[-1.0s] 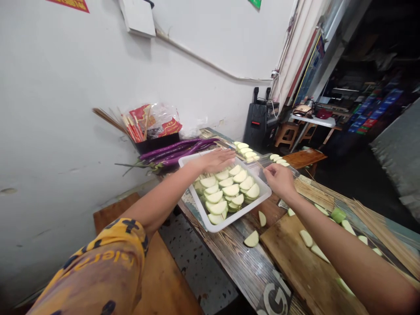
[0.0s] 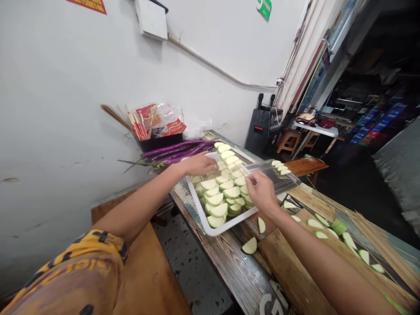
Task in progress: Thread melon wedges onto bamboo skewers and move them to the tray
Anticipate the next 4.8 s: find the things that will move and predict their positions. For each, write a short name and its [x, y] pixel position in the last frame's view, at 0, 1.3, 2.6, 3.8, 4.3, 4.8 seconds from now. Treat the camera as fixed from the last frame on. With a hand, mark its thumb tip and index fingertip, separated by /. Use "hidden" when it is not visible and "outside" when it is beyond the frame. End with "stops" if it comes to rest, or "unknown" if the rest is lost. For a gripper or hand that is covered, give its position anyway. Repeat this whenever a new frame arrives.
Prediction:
pair of melon wedge skewers: [228, 156] [238, 159] [240, 153] [232, 156] stops
left hand: [218, 168]/[219, 170] [237, 173]/[234, 166] [228, 169]/[233, 160] [224, 164]/[228, 166] [214, 166]/[219, 163] [216, 170]/[220, 164]
right hand: [248, 179]/[248, 184] [256, 173]/[253, 176] [256, 173]/[253, 177] [251, 174]/[247, 176] [250, 176]/[247, 179] [249, 177]/[246, 179]

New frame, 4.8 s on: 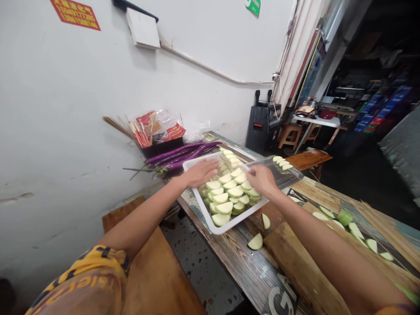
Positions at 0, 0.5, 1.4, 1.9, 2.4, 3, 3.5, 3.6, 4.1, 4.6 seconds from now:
pair of melon wedge skewers: [230, 158] [233, 162] [245, 152] [242, 152] [217, 169] [156, 166] [158, 174] [156, 175] [146, 177] [147, 179]
bunch of melon wedge skewers: [245, 185] [245, 185] [245, 185] [245, 185] [245, 185] [245, 185] [249, 184] [249, 183] [260, 168] [235, 159]
left hand: [217, 171]/[220, 164] [227, 166]/[230, 164] [227, 157]/[231, 152] [246, 169]/[249, 175] [242, 187]/[241, 192] [168, 194]/[170, 195] [163, 203]/[165, 204] [162, 205]/[165, 205] [154, 209]/[157, 210] [154, 215]/[159, 218]
right hand: [250, 175]/[247, 177] [253, 172]/[250, 174] [264, 166]/[266, 170] [255, 176]/[264, 183] unknown

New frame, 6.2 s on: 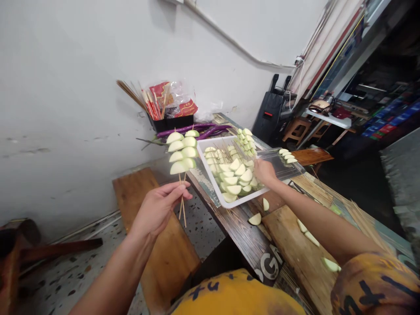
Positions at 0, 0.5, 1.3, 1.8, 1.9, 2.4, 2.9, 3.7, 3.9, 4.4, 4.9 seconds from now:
pair of melon wedge skewers: [182, 154] [184, 153] [172, 155] [174, 157] [173, 157] [172, 156] [168, 157] [174, 158] [177, 158] [180, 159] [185, 161]
bunch of melon wedge skewers: [246, 143] [242, 149] [231, 140] stops
bunch of melon wedge skewers: [230, 179] [230, 179] [230, 179] [230, 179] [230, 179] [230, 179] [233, 178] [237, 175] [244, 173] [232, 144] [216, 162]
left hand: [189, 185]/[189, 186] [190, 186]/[191, 186] [178, 186]/[177, 190] [179, 185]/[180, 184] [178, 185]/[179, 184] [177, 186]/[177, 186] [173, 187]/[175, 188] [178, 187]/[181, 190] [181, 186]/[184, 189] [186, 188]/[188, 192] [190, 192]/[191, 199]
right hand: [252, 165]/[255, 166] [249, 172]/[251, 168] [227, 157]/[221, 157] [229, 158]/[230, 159] [230, 158]/[232, 159] [226, 155]/[225, 155] [221, 161]/[224, 161] [229, 160]/[232, 160] [238, 157]/[242, 158] [243, 160]/[247, 166] [205, 180]/[212, 185]

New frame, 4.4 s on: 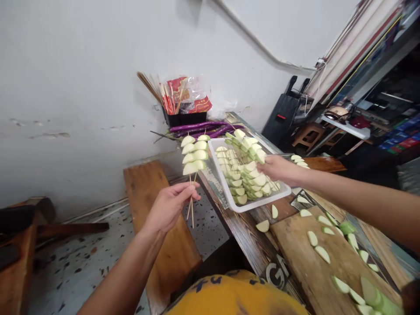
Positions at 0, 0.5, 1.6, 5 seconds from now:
bunch of melon wedge skewers: [247, 146] [228, 162] [228, 164] hidden
left hand: [198, 187]/[199, 190] [202, 191]/[202, 199] [199, 187]/[198, 191] [247, 160]/[244, 162]
right hand: [256, 164]/[261, 171] [215, 179]/[222, 186] [240, 161]/[244, 160] unknown

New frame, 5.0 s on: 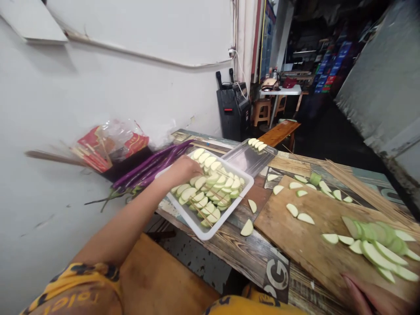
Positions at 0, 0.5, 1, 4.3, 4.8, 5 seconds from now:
bare bamboo skewer: hidden hidden hidden hidden [417, 193] outside
left hand: [203, 174]/[202, 176] [216, 187]/[222, 181] [221, 187]/[224, 183] [320, 177]/[322, 169] [311, 179]/[294, 171] [312, 184]/[295, 175]

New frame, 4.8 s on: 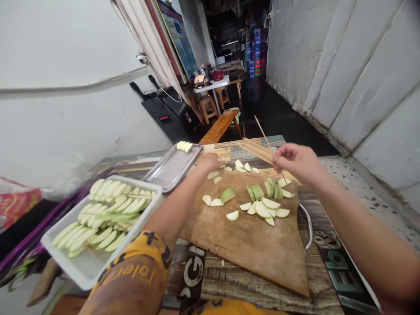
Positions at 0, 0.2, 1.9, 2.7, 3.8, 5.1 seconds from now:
bare bamboo skewer: [270, 147] [296, 182] [311, 282] [313, 286] [309, 281] [309, 281]
right hand: [274, 161]/[274, 162] [299, 196]/[301, 197] [305, 265]/[306, 270] [305, 265]/[305, 272] stops

